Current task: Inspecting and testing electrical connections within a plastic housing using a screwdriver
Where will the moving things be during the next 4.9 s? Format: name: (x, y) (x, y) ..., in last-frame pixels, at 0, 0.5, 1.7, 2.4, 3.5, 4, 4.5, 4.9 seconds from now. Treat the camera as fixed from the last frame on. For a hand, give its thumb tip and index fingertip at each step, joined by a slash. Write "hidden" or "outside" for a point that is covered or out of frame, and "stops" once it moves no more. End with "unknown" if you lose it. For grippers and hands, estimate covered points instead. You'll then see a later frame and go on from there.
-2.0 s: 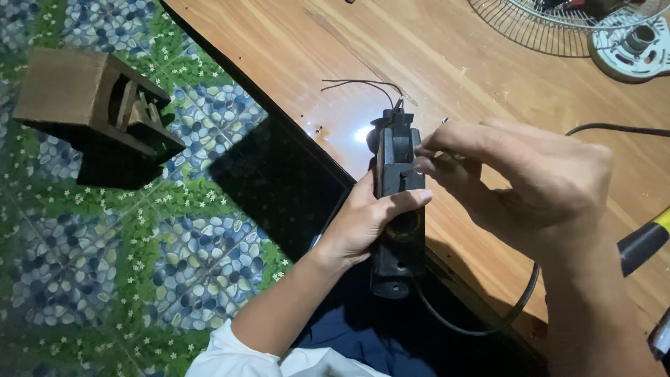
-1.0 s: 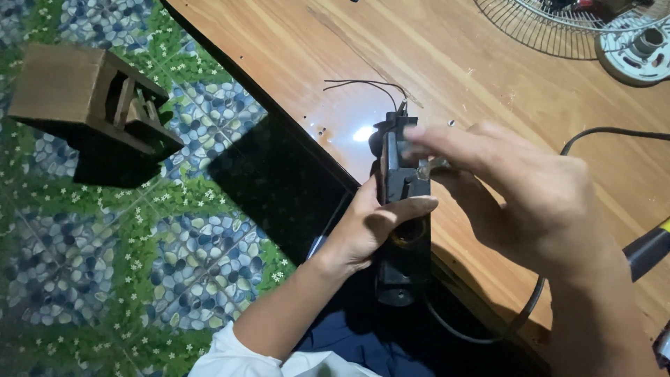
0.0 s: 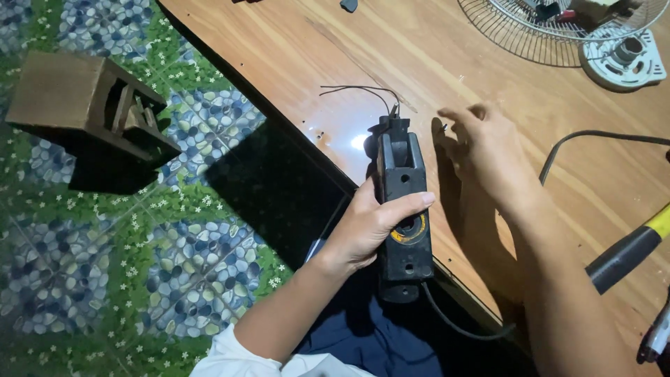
black plastic fan housing with wires: (404, 207) (402, 206) (429, 166) (423, 156) (425, 156) (423, 153) (425, 155) (424, 161)
clear-handled tester screwdriver: hidden hidden (459, 165) (459, 165) (459, 165) (468, 156) (537, 175) (506, 190)
small metal screw: (444, 127) (447, 134) (460, 181) (433, 213) hidden hidden hidden hidden
left hand: (428, 202)/(415, 184) (426, 200)/(412, 182) (446, 148)/(444, 147) (441, 137)/(440, 136) (440, 137)/(438, 137) (449, 136)/(431, 126) (442, 139)/(434, 142) (445, 150)/(435, 147)
right hand: (451, 149)/(442, 113) (454, 141)/(452, 128) (496, 180)/(492, 156) (457, 223)/(460, 208) (503, 176)/(495, 166) (478, 171)/(474, 146) (516, 205)/(576, 126) (501, 233)/(526, 167)

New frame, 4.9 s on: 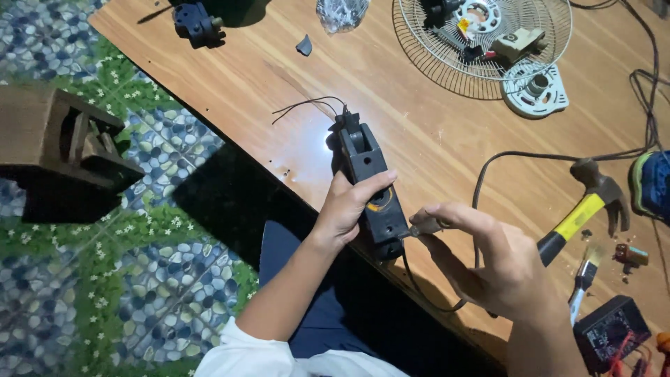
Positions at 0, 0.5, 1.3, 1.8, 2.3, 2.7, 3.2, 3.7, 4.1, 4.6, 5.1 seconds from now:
clear-handled tester screwdriver: (424, 227) (421, 233) (409, 227) (413, 229) (400, 225) (392, 220) (381, 215) hidden hidden hidden (382, 218)
right hand: (430, 252)/(440, 205) (433, 262)/(448, 225) (423, 253)/(425, 225) (426, 254)/(427, 231) (413, 249)/(402, 209) (386, 238)/(378, 208) (392, 226)/(386, 193) (390, 238)/(382, 217) (381, 244)/(367, 211) (385, 231)/(377, 214) (384, 223)/(382, 202)

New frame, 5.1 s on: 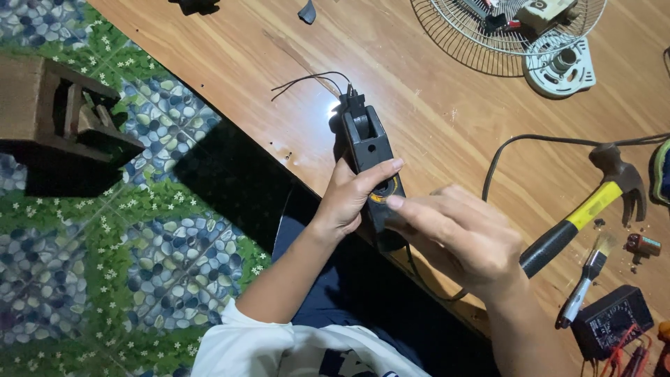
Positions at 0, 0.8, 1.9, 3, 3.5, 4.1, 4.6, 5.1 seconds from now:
clear-handled tester screwdriver: (395, 222) hidden (390, 216) (397, 220) (420, 217) (406, 213) (404, 223) (399, 224)
right hand: (395, 222)/(395, 201) (402, 235)/(386, 211) (395, 216)/(394, 199) (399, 220)/(404, 201) (425, 221)/(419, 178) (408, 204)/(407, 177) (427, 215)/(418, 211) (413, 226)/(412, 223)

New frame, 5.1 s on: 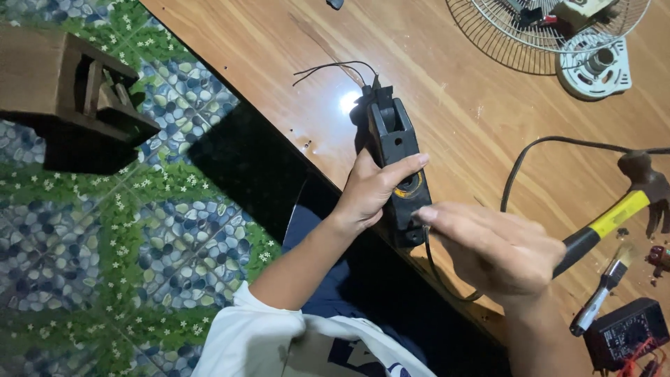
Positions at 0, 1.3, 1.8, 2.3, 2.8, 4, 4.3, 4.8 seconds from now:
clear-handled tester screwdriver: (420, 220) (419, 216) (426, 206) hidden hidden hidden hidden hidden
right hand: (434, 223)/(434, 219) (425, 212)/(425, 198) (454, 216)/(450, 189) (437, 213)/(442, 189) (434, 209)/(442, 189) (426, 228)/(422, 209) (433, 211)/(438, 192) (438, 216)/(441, 193)

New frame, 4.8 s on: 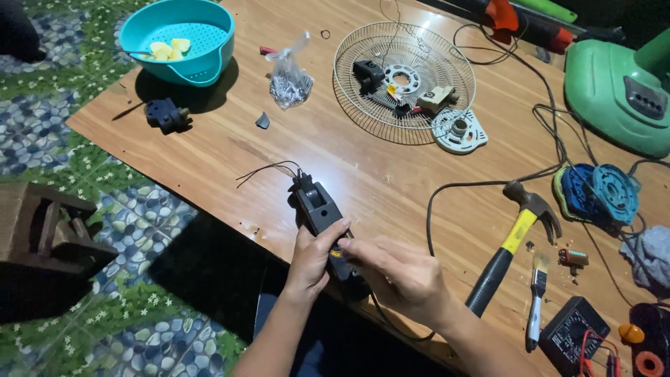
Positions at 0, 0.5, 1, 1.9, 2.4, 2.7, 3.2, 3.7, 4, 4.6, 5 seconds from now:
clear-handled tester screwdriver: hidden (352, 257) (344, 260) (347, 261) (353, 257) (376, 256) (433, 271) (433, 271) (433, 271) (394, 237) (376, 252)
left hand: (342, 224)/(338, 221) (343, 217)/(332, 216) (343, 214)/(330, 214) (341, 213)/(330, 213) (340, 218)/(328, 217) (336, 215)/(325, 213) (289, 212)/(314, 205) (288, 215)/(314, 209) (285, 210)/(310, 203) (335, 215)/(328, 211) (337, 217)/(330, 215)
right hand: (354, 264)/(345, 245) (354, 255)/(342, 233) (347, 258)/(337, 246) (350, 257)/(334, 241) (366, 252)/(350, 237) (380, 240)/(363, 226) (337, 282)/(352, 234) (334, 283)/(357, 241) (331, 285)/(358, 242) (384, 243)/(376, 222) (386, 249)/(385, 229)

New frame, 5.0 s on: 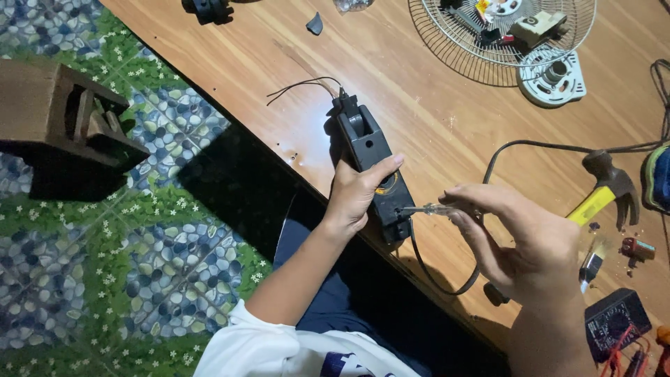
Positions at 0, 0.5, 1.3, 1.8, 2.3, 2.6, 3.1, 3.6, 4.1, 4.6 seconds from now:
clear-handled tester screwdriver: (433, 210) (425, 214) (424, 218) (422, 218) (408, 222) (410, 215) (400, 220) (426, 201) (426, 190) (422, 202)
left hand: (396, 161)/(387, 156) (396, 162)/(387, 157) (397, 164)/(387, 156) (395, 165)/(386, 156) (395, 166)/(386, 155) (395, 168)/(386, 156) (399, 167)/(389, 161) (411, 165)/(389, 151) (409, 160)/(389, 148) (399, 160)/(394, 164)
right hand: (454, 212)/(462, 189) (447, 227)/(443, 199) (441, 234)/(441, 209) (436, 225)/(440, 209) (415, 231)/(411, 201) (419, 219)/(409, 197) (403, 211)/(398, 205) (437, 198)/(406, 192) (417, 175)/(408, 165) (441, 205)/(423, 163)

